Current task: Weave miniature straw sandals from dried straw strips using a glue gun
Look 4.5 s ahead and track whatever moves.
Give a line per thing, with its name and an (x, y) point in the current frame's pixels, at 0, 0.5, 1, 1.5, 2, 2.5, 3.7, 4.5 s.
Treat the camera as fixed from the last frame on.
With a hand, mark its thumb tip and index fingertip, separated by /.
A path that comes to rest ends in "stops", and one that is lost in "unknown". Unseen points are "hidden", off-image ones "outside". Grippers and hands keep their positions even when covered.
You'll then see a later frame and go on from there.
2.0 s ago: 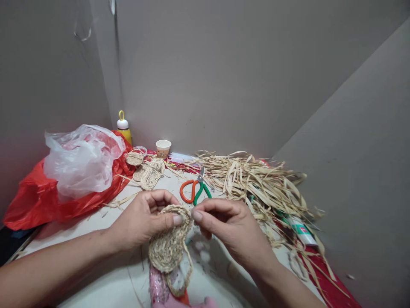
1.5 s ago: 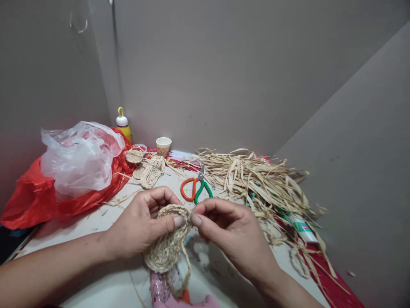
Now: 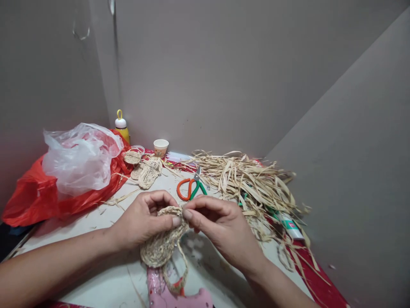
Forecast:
woven straw sandal sole with braid tail: (163, 238) (166, 240) (168, 245) (166, 236) (167, 230) (166, 238) (174, 238) (180, 234)
left hand: (184, 221)/(177, 214) (181, 219)/(180, 216) (184, 211)/(177, 218) (180, 203)/(174, 209) (179, 202)/(175, 213) (175, 201)/(171, 217) (180, 210)/(174, 216) (171, 192)/(177, 207)
right hand: (184, 212)/(184, 216) (186, 211)/(188, 217) (183, 217)/(188, 217) (189, 209)/(188, 201) (188, 211)/(184, 201) (190, 214)/(187, 202) (179, 222)/(180, 227) (180, 215)/(183, 213)

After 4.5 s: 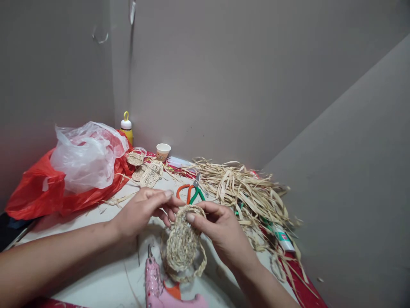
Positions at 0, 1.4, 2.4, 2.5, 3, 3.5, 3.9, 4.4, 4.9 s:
woven straw sandal sole with braid tail: (184, 237) (193, 231) (195, 224) (195, 223) (191, 217) (193, 221) (192, 222) (201, 200) (201, 204)
left hand: (178, 196)/(181, 211) (184, 221)/(182, 225) (181, 208)/(182, 219) (182, 208)/(185, 213) (181, 207)/(178, 208) (185, 215)/(181, 215) (184, 216)/(181, 216) (174, 191)/(178, 191) (183, 212)/(173, 207)
right hand: (184, 219)/(186, 218) (186, 229)/(190, 230) (187, 223)/(186, 221) (190, 219)/(187, 218) (200, 223)/(202, 226) (191, 223)/(203, 234) (186, 227)/(195, 235) (201, 199)/(204, 210) (205, 220)/(190, 212)

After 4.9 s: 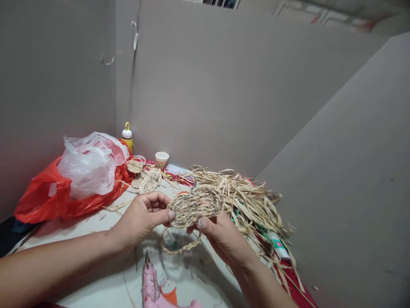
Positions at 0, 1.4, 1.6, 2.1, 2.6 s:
woven straw sandal sole with braid tail: (195, 207) (164, 215) (164, 216) (162, 217) (159, 212)
left hand: (179, 215)/(170, 210) (175, 210)/(174, 211) (173, 211)/(173, 209) (172, 209)/(172, 212) (167, 203)/(168, 205)
right hand: (197, 221)/(185, 215) (185, 227)/(182, 222) (186, 228)/(182, 224) (181, 233)/(179, 225) (178, 232)/(181, 221)

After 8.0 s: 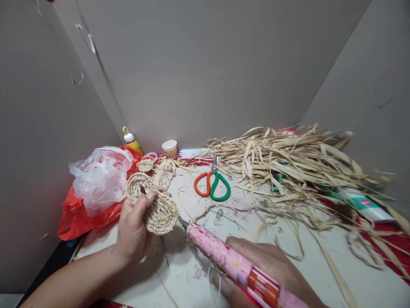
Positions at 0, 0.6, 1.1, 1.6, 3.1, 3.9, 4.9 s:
woven straw sandal sole with braid tail: (153, 204) (144, 203) (132, 211) (156, 203) (171, 181) (210, 218) (209, 223)
pink glue gun: (240, 269) (216, 277) (186, 287) stops
left hand: (156, 192)/(157, 191) (145, 187)/(146, 189) (136, 192)/(143, 189) (160, 179)/(162, 184) (171, 183)/(171, 153) (213, 214)/(213, 211) (209, 203)/(205, 209)

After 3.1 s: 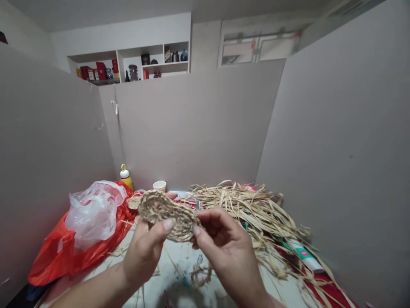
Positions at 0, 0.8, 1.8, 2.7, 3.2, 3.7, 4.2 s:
woven straw sandal sole with braid tail: (168, 216) (190, 248) (190, 252) (191, 252) (197, 257) (189, 242) (162, 203)
left hand: (169, 217)/(169, 197) (192, 244)/(192, 242) (190, 237)/(187, 241) (185, 237)/(188, 222) (189, 233)/(190, 221) (192, 236)/(185, 213) (165, 203)/(157, 184)
right hand: (194, 225)/(196, 222) (210, 240)/(199, 237) (207, 243)/(201, 239) (206, 236)/(204, 232) (216, 241)/(209, 236) (209, 230)/(198, 213) (236, 242)/(241, 262)

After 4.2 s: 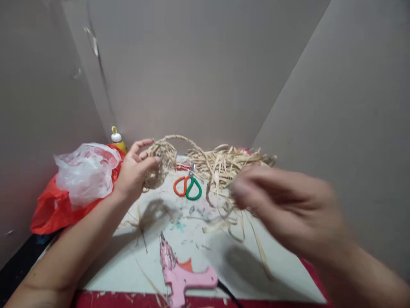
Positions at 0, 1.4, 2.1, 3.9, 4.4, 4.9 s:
woven straw sandal sole with braid tail: (159, 163) (171, 182) (180, 179) (181, 179) (165, 172) (169, 176)
pink glue gun: (181, 274) hidden (238, 181) (249, 173) (195, 229) (178, 241)
left hand: (161, 163)/(152, 145) (173, 182)/(172, 170) (184, 180)/(183, 175) (186, 180)/(181, 178) (170, 164)/(165, 161) (176, 175)/(174, 170)

